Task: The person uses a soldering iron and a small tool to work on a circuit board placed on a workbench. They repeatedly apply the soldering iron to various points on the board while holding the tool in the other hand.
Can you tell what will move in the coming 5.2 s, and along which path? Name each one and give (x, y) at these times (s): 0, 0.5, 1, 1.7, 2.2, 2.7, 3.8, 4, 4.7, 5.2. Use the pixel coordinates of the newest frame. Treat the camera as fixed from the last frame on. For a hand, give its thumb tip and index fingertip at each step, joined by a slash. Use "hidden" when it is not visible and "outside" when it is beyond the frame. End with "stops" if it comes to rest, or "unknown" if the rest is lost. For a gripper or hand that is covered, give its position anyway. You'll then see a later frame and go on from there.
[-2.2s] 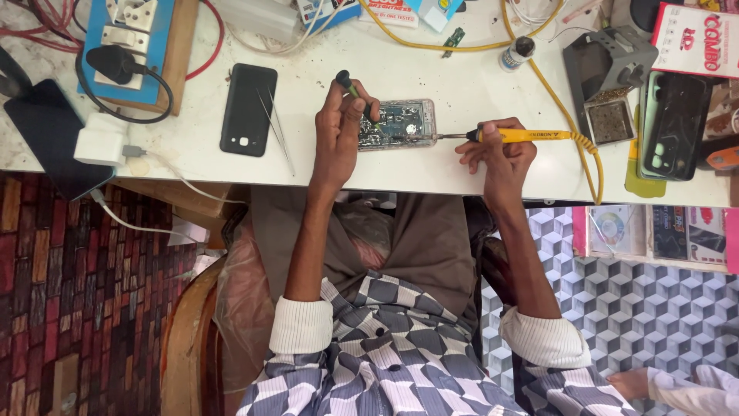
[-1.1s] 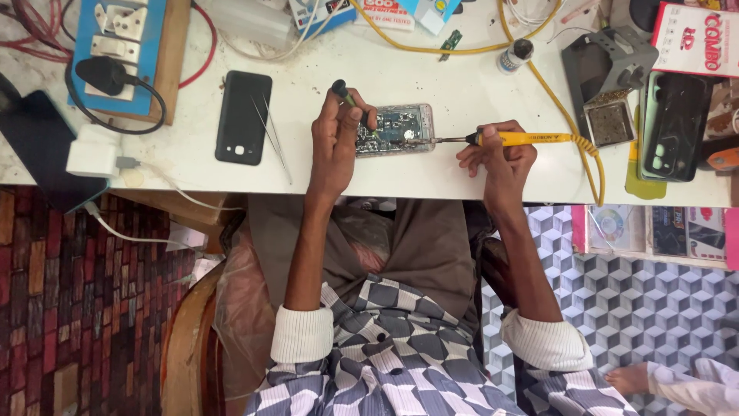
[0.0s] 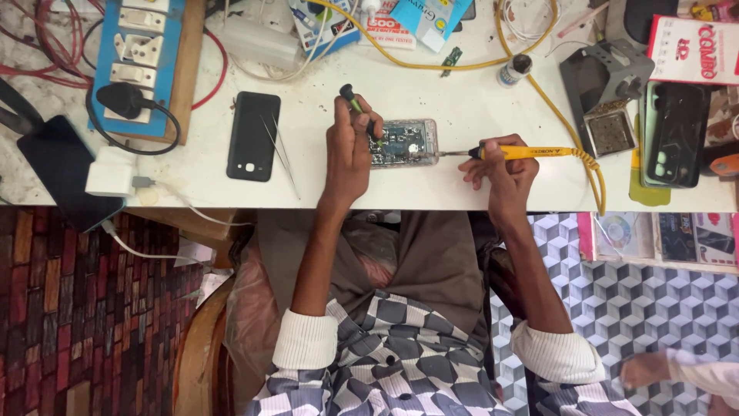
yellow soldering iron: (510, 153) (510, 149) (515, 146) (513, 149) (512, 150) (532, 154) stops
small green screwdriver with black cap: (357, 105) (362, 108) (357, 115) (360, 116) (360, 118) (360, 118) (359, 117) (359, 117) (366, 122) (365, 122)
left hand: (362, 109)/(367, 111) (368, 111)/(373, 114) (362, 117)/(371, 120) (366, 118)/(374, 121) (365, 118)/(374, 121) (366, 119)/(374, 123) (364, 118)/(374, 120) (365, 118)/(374, 121) (372, 123)/(378, 125) (372, 124)/(375, 124)
right hand: (491, 141)/(485, 149) (491, 139)/(485, 148) (499, 137)/(490, 143) (494, 138)/(487, 147) (495, 138)/(489, 148) (528, 137)/(517, 151) stops

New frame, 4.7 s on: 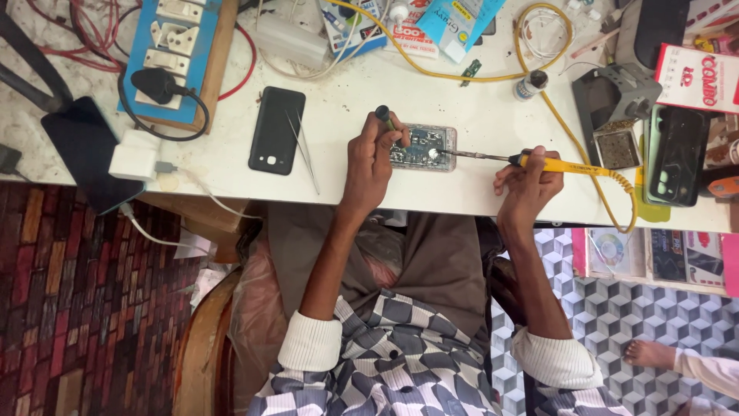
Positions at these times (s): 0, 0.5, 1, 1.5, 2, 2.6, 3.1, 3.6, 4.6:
right hand: (542, 147)/(528, 161) (545, 148)/(530, 160) (541, 144)/(525, 156) (542, 146)/(525, 157) (540, 146)/(525, 161) (540, 144)/(526, 161) (539, 142)/(526, 154) (530, 146)/(514, 157) (524, 145)/(510, 158)

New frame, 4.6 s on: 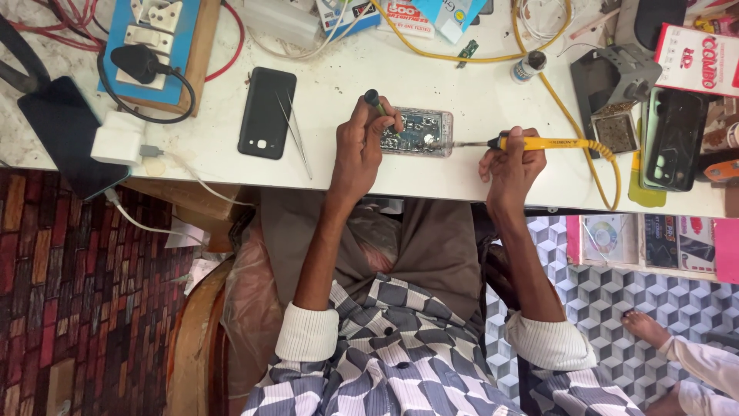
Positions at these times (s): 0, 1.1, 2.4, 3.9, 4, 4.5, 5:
yellow soldering iron: (525, 143) (526, 144) (524, 145) (539, 153) stops
right hand: (520, 128)/(505, 141) (522, 129)/(509, 142) (520, 130)/(507, 143) (542, 137)/(526, 151) stops

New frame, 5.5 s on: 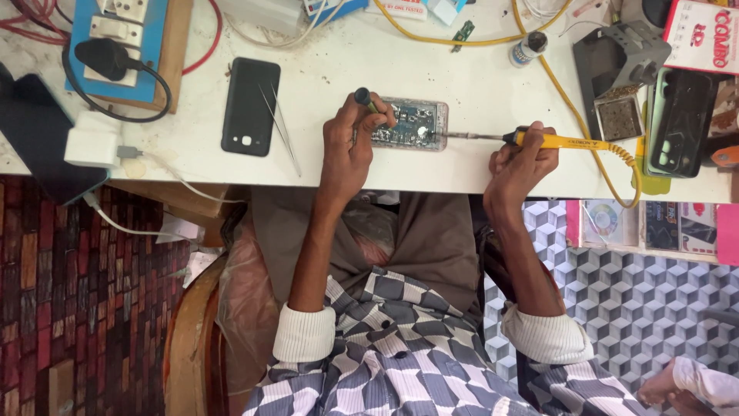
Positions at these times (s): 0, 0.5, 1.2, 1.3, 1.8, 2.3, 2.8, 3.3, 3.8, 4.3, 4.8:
yellow soldering iron: (542, 141) (539, 141) (540, 140) (544, 138) (520, 133) stops
right hand: (541, 122)/(528, 144) (540, 123)/(528, 144) (538, 121)/(525, 142) (543, 121)/(528, 140) (515, 119)/(504, 130) stops

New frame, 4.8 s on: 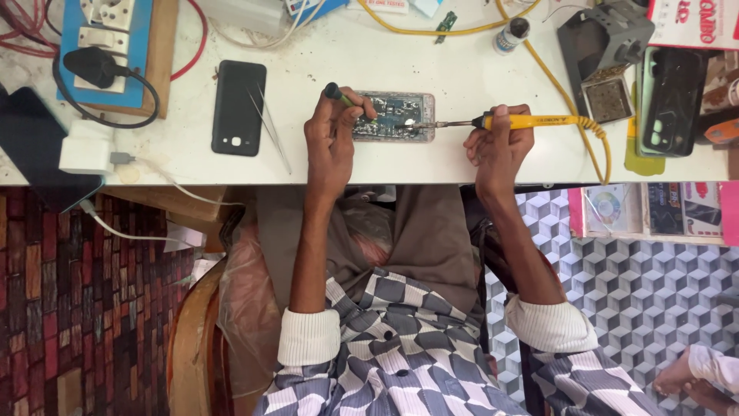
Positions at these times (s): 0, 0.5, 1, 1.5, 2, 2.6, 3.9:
yellow soldering iron: (510, 121) (532, 109) (522, 116) stops
right hand: (504, 107)/(496, 120) (533, 100)/(510, 109) (523, 106)/(500, 112) (517, 104)/(496, 114) (528, 109)/(509, 119) (519, 104)/(502, 116) (520, 105)/(502, 117)

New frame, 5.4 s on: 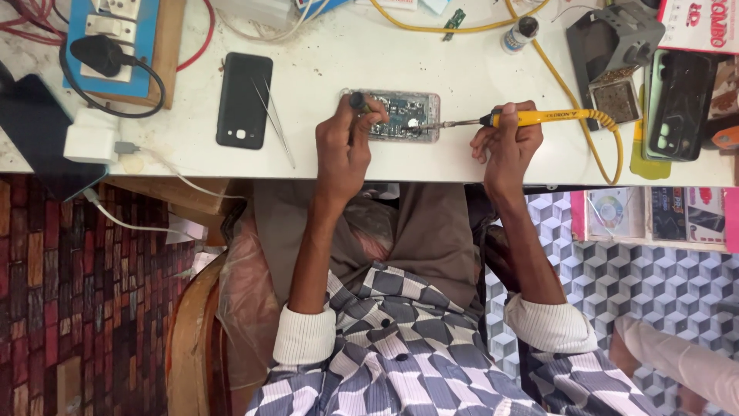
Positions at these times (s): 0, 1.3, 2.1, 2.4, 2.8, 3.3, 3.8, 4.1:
right hand: (512, 106)/(500, 116) (535, 106)/(513, 117) (522, 106)/(505, 114) stops

